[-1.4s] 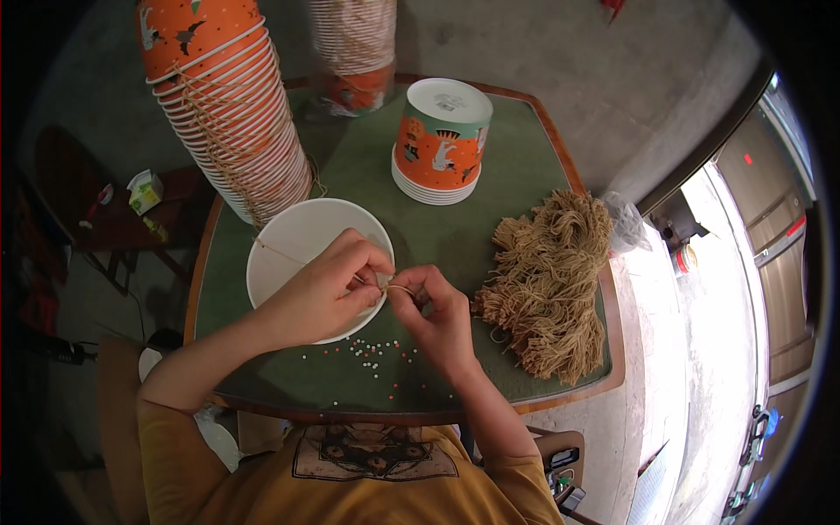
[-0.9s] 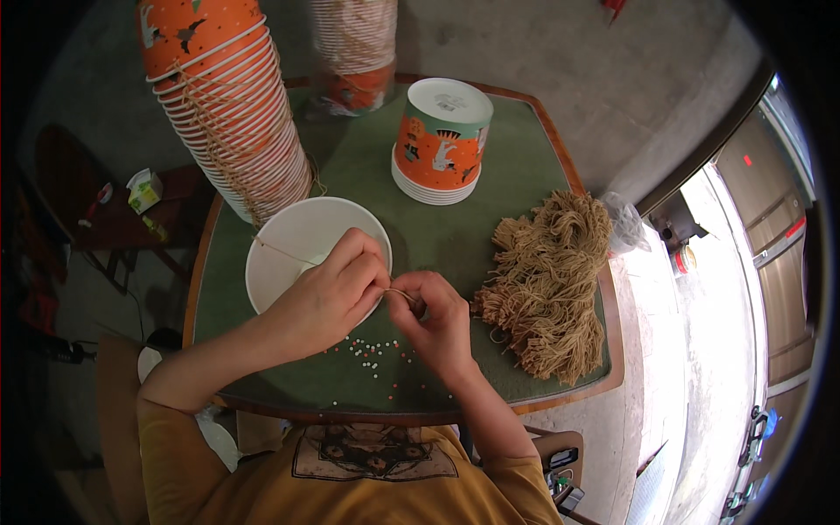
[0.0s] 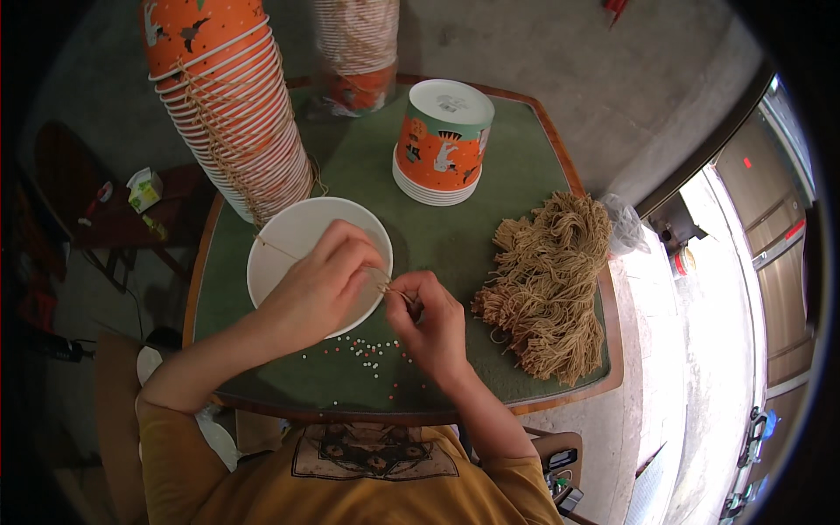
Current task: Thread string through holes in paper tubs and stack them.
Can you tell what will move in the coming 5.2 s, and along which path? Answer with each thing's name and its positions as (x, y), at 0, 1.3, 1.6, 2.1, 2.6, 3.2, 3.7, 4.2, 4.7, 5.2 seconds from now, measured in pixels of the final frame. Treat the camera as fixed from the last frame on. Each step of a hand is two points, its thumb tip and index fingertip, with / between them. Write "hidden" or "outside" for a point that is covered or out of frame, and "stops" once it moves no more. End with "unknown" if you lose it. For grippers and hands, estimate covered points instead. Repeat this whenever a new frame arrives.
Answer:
orange paper tub: (319, 268) (321, 267) (321, 267) (322, 266) (319, 266) (320, 267) (318, 270) (328, 266) (337, 250) (336, 246)
piece of twine: (302, 261) (306, 265) (304, 263) (309, 264) (312, 264) (314, 268) (317, 264) (373, 325) (348, 276) (344, 265)
left hand: (369, 282)/(374, 272) (376, 293)/(377, 272) (379, 295)/(382, 269) (380, 295)/(385, 275) (375, 290)/(376, 285) (376, 301)/(375, 290) (374, 299)/(372, 293) (327, 347)/(336, 328) (323, 330)/(313, 313) (343, 313)/(349, 319)
right hand: (389, 299)/(399, 291) (388, 298)/(396, 290) (391, 303)/(400, 291) (391, 304)/(399, 294) (390, 309)/(397, 307) (386, 313)/(392, 312) (381, 324)/(387, 323) (380, 351)/(390, 346) (362, 362)/(349, 347) (361, 367)/(347, 359)

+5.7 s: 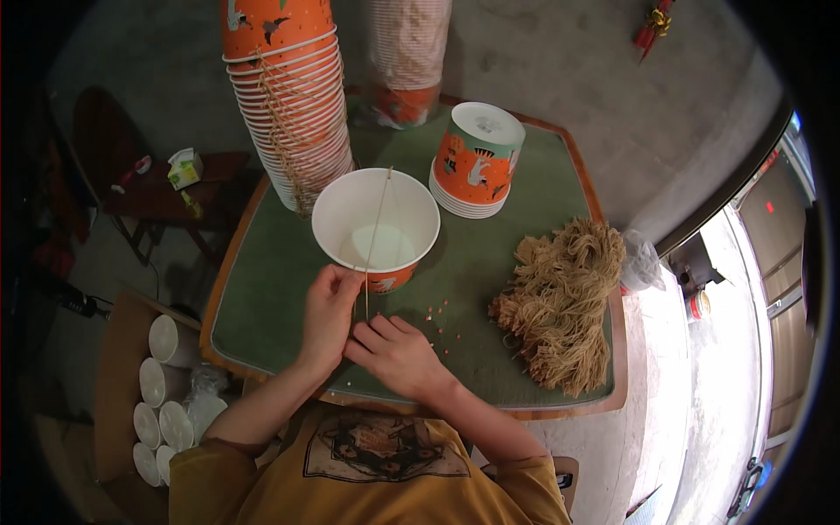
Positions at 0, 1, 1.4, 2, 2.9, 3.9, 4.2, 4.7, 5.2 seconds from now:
orange paper tub: (375, 228) (380, 162) outside outside (278, 6) stops
orange paper tub: (478, 154) (478, 154) (478, 154) (478, 154) (478, 154) (476, 151) (477, 162) (525, 120) (504, 198)
short stack of orange paper tubs: (467, 202) (467, 202) (467, 202) (467, 202) (467, 202) (466, 202) (464, 216) (473, 192) (487, 166)
piece of twine: (371, 248) hidden hidden (263, 3) (276, 60) hidden hidden hidden hidden
left hand: (356, 272)/(358, 281) (293, 287)/(276, 133) unknown
right hand: (367, 358)/(358, 350) (461, 136)/(438, 141) outside outside (326, 35)/(338, 9) (492, 155)/(494, 143) (508, 165)/(512, 153) (579, 157)/(585, 146) (552, 272)/(559, 267)

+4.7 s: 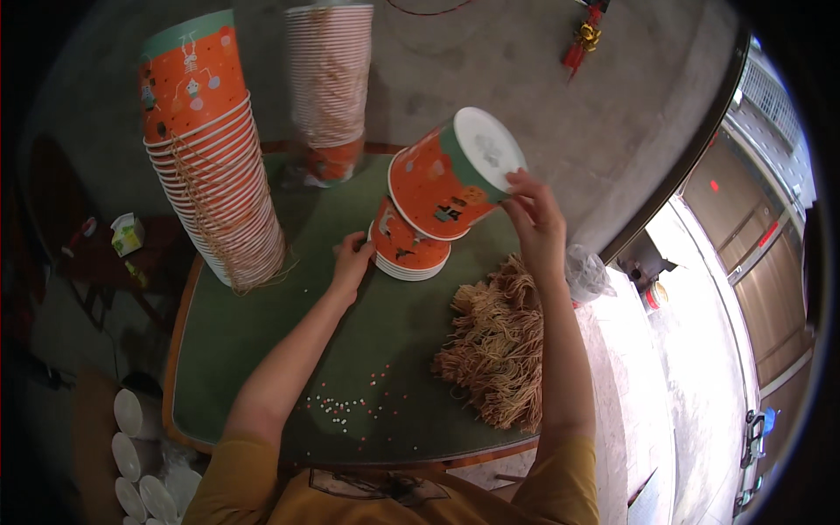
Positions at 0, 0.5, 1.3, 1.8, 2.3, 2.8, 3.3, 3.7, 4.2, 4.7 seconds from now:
orange paper tub: (453, 175) (435, 262) (372, 293) (350, 313) (350, 308) (337, 296) (332, 289) stops
short stack of orange paper tubs: (409, 244) (418, 223) stops
left hand: (374, 243)/(367, 233) (368, 258)/(384, 234) (325, 307)/(338, 289) (345, 338)/(351, 326) (360, 355)/(366, 342) (344, 363)/(359, 346) (343, 365)/(360, 342) (415, 411)/(423, 374) (335, 381)/(332, 386) (345, 365)/(331, 364)
right hand: (511, 206)/(516, 193) (493, 323)/(498, 319) (403, 352)/(428, 304) (382, 371)/(397, 331) (378, 375)/(374, 360) (515, 351)/(517, 340) (525, 348)/(526, 347) (435, 400)/(431, 386) (408, 387)/(407, 358) (367, 377)/(374, 372)

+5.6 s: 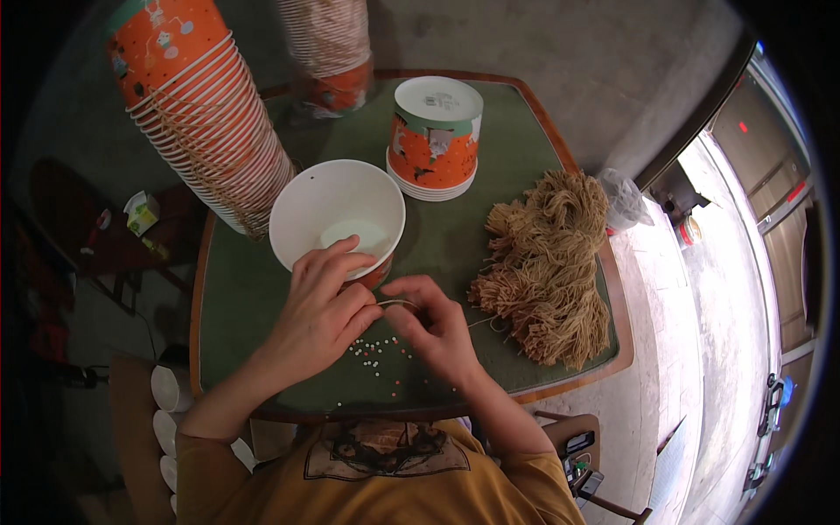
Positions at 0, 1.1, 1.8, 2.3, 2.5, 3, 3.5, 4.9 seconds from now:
orange paper tub: (337, 224) (333, 223) (335, 222) (336, 223) (336, 223) (339, 226) (337, 236) (341, 247)
piece of twine: (404, 303) (384, 272) (456, 331) (460, 331) (393, 258) (391, 246) (403, 249) (400, 270)
left hand: (373, 310)/(362, 304) (351, 273)/(363, 247) (358, 275)/(371, 248) (365, 257)/(360, 261) (368, 244)/(362, 246) (381, 251)/(386, 232) (388, 253)/(392, 246) (391, 262)/(402, 254)
right hand: (394, 307)/(397, 300) (379, 281)/(395, 274) (377, 271)/(388, 268) (378, 276)/(390, 269) (393, 263)/(404, 251) (392, 250)/(394, 254) (410, 246)/(410, 243) (404, 285)/(400, 275)

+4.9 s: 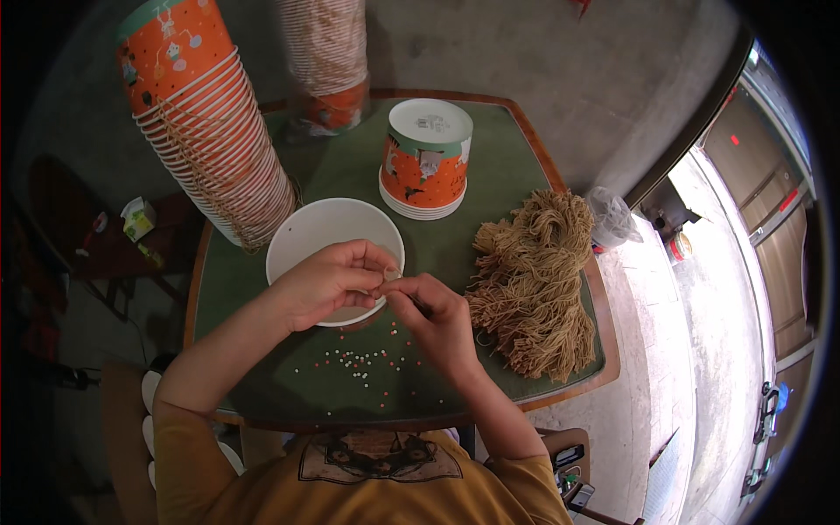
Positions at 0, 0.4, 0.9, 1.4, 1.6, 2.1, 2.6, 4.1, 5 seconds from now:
piece of twine: (390, 285) (396, 291) (409, 285) (407, 284) (408, 284) (406, 284) (406, 283) (395, 282) (399, 287)
right hand: (394, 299)/(390, 290) (409, 284)/(414, 270) (396, 287)/(407, 286) (395, 288)/(405, 285) (395, 287)/(404, 285) (395, 287)/(403, 285) (395, 287)/(403, 286) (400, 289)/(405, 287) (393, 295)/(402, 292)

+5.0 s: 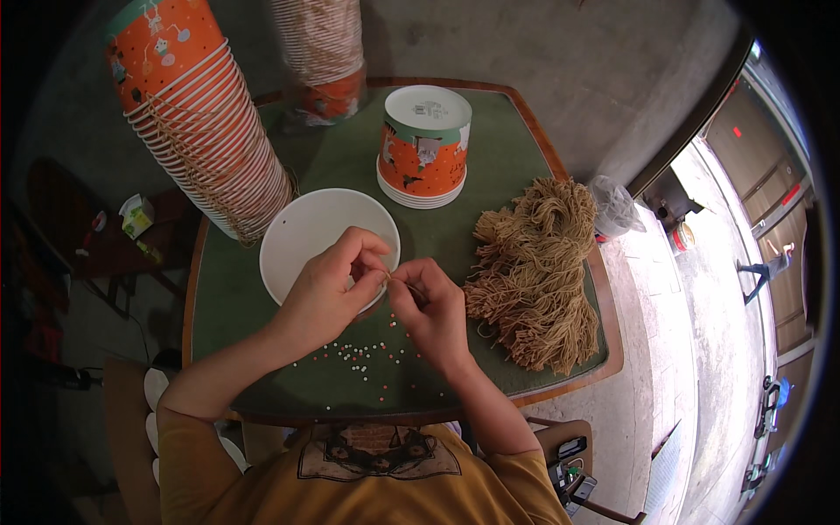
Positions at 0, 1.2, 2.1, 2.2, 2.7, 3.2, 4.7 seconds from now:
piece of twine: (396, 278) (396, 279) (392, 279) (392, 279) (390, 279) (388, 281) (390, 298)
left hand: (379, 275)/(379, 252) (382, 277)/(386, 252) (381, 281)/(387, 255) (382, 280)/(386, 255) (382, 280)/(385, 257) (383, 285)/(390, 258) (369, 292)/(371, 280)
right hand: (390, 287)/(399, 283) (398, 287)/(405, 277) (393, 283)/(400, 279) (398, 280)/(398, 280) (396, 282)/(400, 283) (400, 274)/(397, 281) (400, 304)/(400, 305)

